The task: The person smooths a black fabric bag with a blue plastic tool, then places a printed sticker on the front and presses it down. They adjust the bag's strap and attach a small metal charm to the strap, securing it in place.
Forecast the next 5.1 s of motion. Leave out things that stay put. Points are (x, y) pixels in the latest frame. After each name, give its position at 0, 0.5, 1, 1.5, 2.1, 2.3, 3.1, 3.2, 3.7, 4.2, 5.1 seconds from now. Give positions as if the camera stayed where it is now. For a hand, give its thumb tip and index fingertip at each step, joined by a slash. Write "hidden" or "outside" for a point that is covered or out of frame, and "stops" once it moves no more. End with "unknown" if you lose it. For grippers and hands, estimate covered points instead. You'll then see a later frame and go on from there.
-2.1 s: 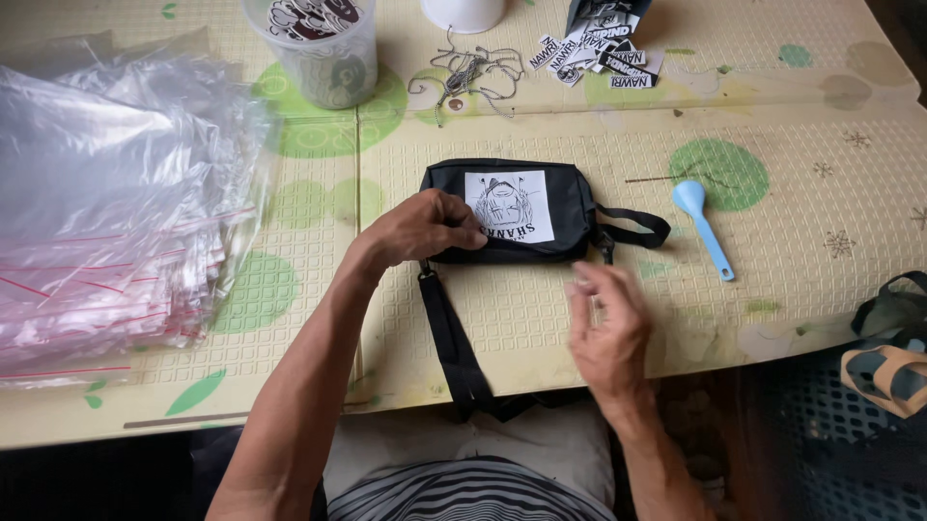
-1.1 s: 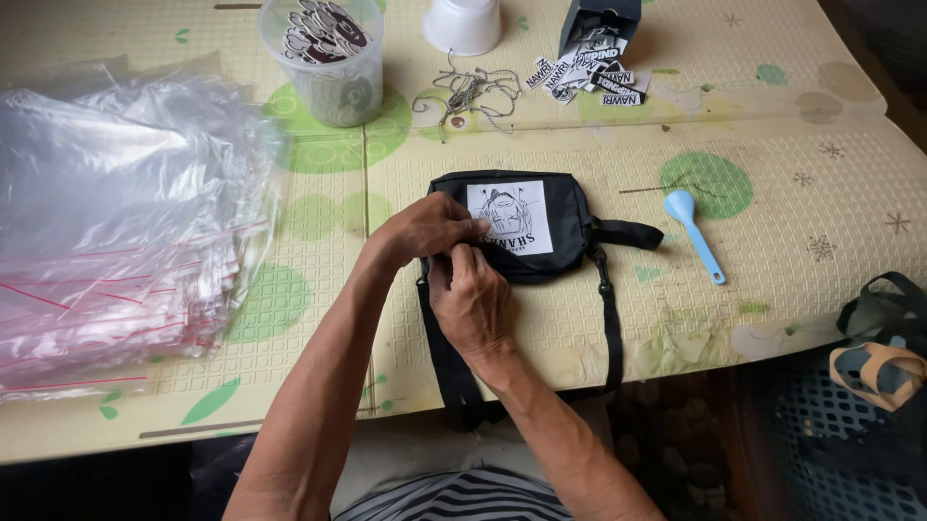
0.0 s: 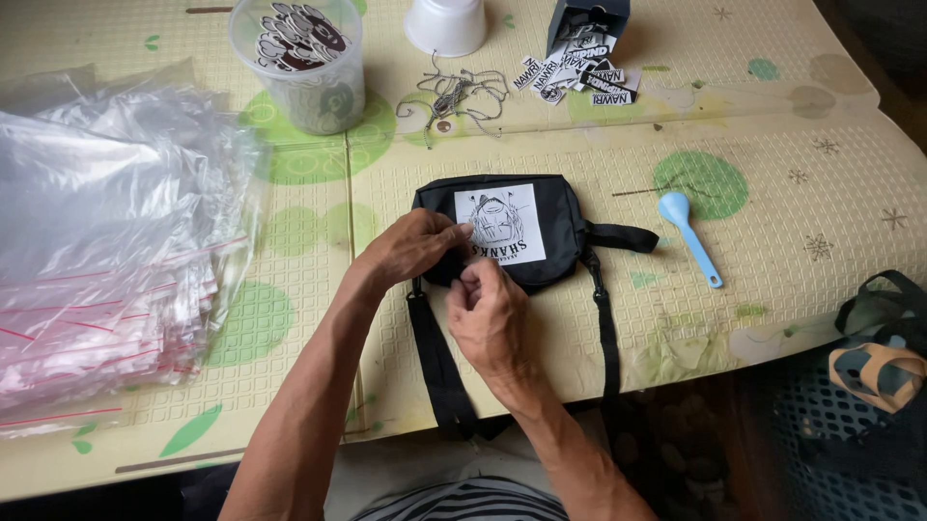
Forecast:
left hand: (475, 230)/(468, 253) (492, 282)/(475, 274) (491, 263)/(480, 267) (509, 264)/(511, 261) (527, 269)/(507, 257) (557, 282)/(520, 253) (532, 259)/(515, 236) (533, 260)/(512, 238) (521, 254)/(507, 232) (531, 247)/(512, 244) (529, 267)/(524, 262)
right hand: (459, 285)/(465, 285) (535, 337)/(535, 339) (488, 362)/(506, 335) (582, 300)/(573, 296) (572, 235)/(599, 198) (567, 240)/(594, 211) (570, 236)/(587, 209) (573, 234)/(587, 211) (539, 264)/(576, 206) (549, 252)/(569, 207) (573, 222)/(576, 202)

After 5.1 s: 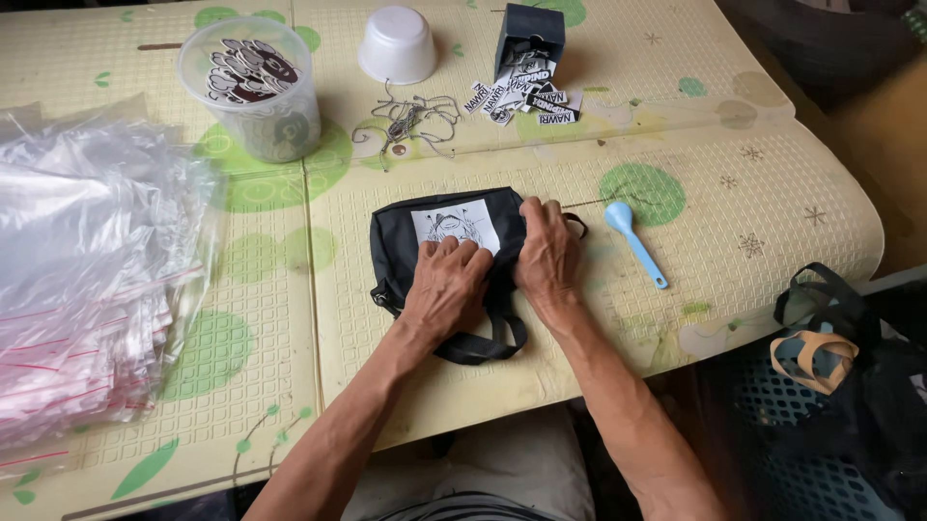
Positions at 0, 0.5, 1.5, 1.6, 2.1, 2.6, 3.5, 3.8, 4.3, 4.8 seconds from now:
left hand: (483, 279)/(477, 274) (480, 271)/(469, 265) (489, 269)/(473, 265) (491, 267)/(472, 265) (482, 276)/(474, 265) (485, 277)/(475, 262) (465, 274)/(470, 264) (452, 277)/(445, 276) (419, 330)/(424, 321) (415, 329)/(421, 318)
right hand: (524, 234)/(524, 215) (511, 270)/(520, 216) (519, 296)/(529, 291) (518, 287)/(524, 283) (525, 247)/(526, 215) (527, 253)/(524, 214) (500, 266)/(506, 212) (519, 257)/(505, 212) (519, 259)/(505, 217) (513, 272)/(507, 217)

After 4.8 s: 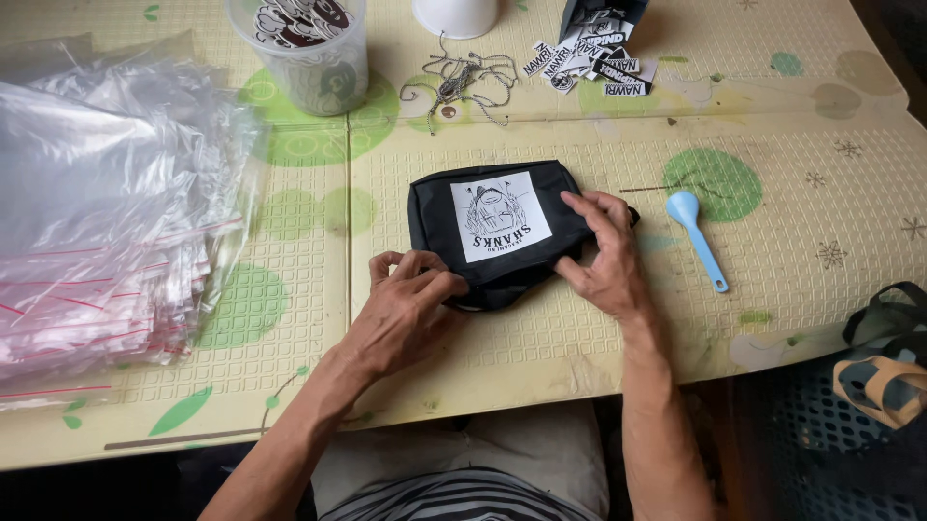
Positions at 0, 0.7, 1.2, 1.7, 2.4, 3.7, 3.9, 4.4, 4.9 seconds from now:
left hand: (451, 306)/(459, 296) (445, 308)/(458, 313) (441, 307)/(447, 317) (441, 313)/(445, 314) (425, 323)/(430, 318) (406, 311)/(416, 309) stops
right hand: (561, 257)/(563, 197) (501, 305)/(506, 296) (535, 284)/(513, 292) (515, 314)/(506, 313) (538, 374)/(527, 339) (584, 322)/(592, 308) (465, 333)/(470, 322) (487, 325)/(480, 329) (511, 335)/(498, 315)

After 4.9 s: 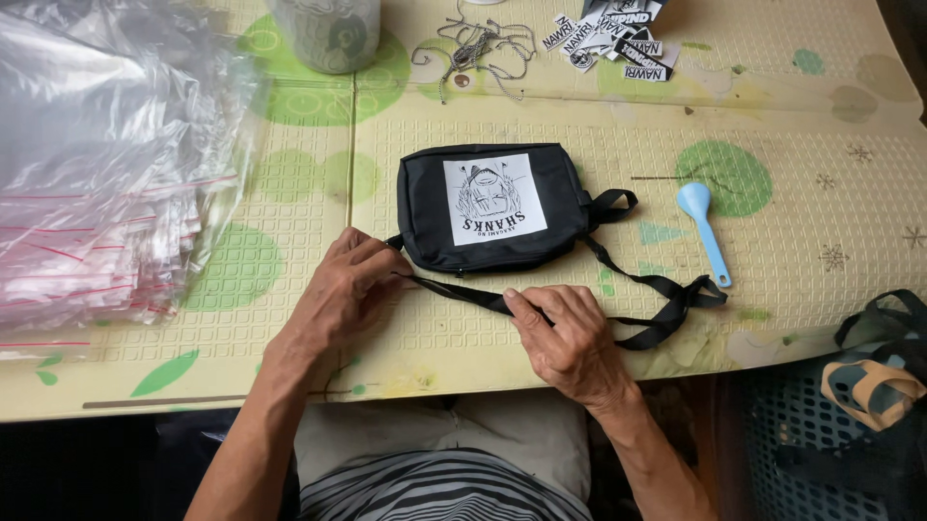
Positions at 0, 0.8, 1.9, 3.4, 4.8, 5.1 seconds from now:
left hand: (403, 280)/(410, 279) (402, 280)/(408, 277) (402, 279)/(407, 277) (537, 311)/(519, 308) (513, 271)/(527, 261) (518, 269)/(531, 260)
right hand: (514, 314)/(502, 293) (559, 303)/(543, 303) (539, 327)/(547, 336) (562, 311)/(546, 319) (565, 254)/(574, 202) (577, 308)/(598, 278)

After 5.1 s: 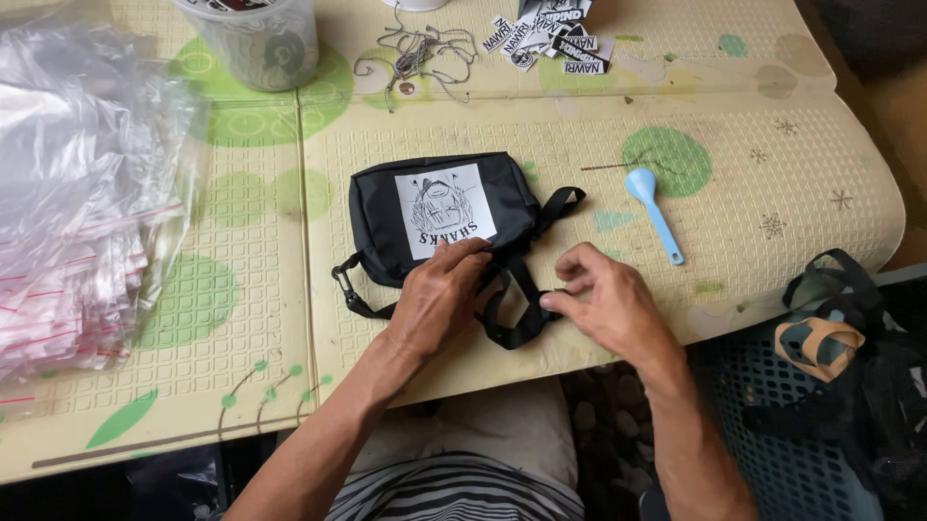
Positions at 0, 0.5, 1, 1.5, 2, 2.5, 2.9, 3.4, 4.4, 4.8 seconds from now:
right hand: (541, 300)/(559, 269) (530, 314)/(524, 288) (522, 230)/(520, 217) (549, 274)/(523, 211) (515, 231)/(525, 221) (511, 287)/(522, 224) (526, 231)/(522, 229) (500, 280)/(514, 227) (520, 240)/(527, 239) (508, 267)/(515, 258)

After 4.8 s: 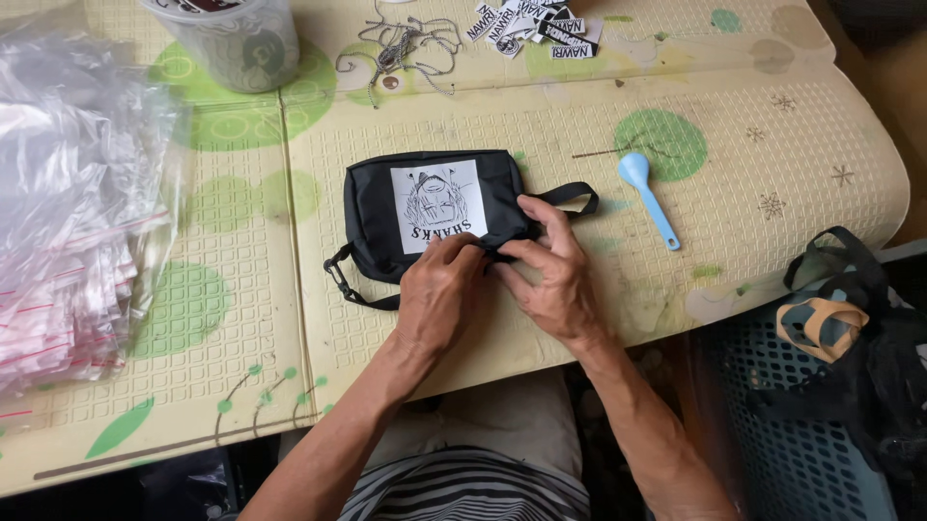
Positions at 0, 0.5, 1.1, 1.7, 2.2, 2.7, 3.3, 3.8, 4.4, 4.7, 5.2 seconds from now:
left hand: (483, 260)/(482, 258) (475, 263)/(478, 258) (481, 269)/(480, 266) (479, 263)/(476, 258) (479, 265)/(478, 258) (477, 262)/(479, 266) (470, 251)/(481, 255) (470, 254)/(489, 239) (473, 267)/(475, 234) (438, 294)/(420, 261) (397, 281)/(408, 255)
right hand: (497, 261)/(504, 252) (520, 239)/(517, 248) (505, 241)/(511, 251) (492, 252)/(503, 250) (503, 250)/(506, 252) (511, 228)/(507, 195) (521, 240)/(505, 203) (527, 217)/(509, 209) (529, 224)/(505, 189) (521, 246)/(515, 205) (442, 282)/(444, 288)

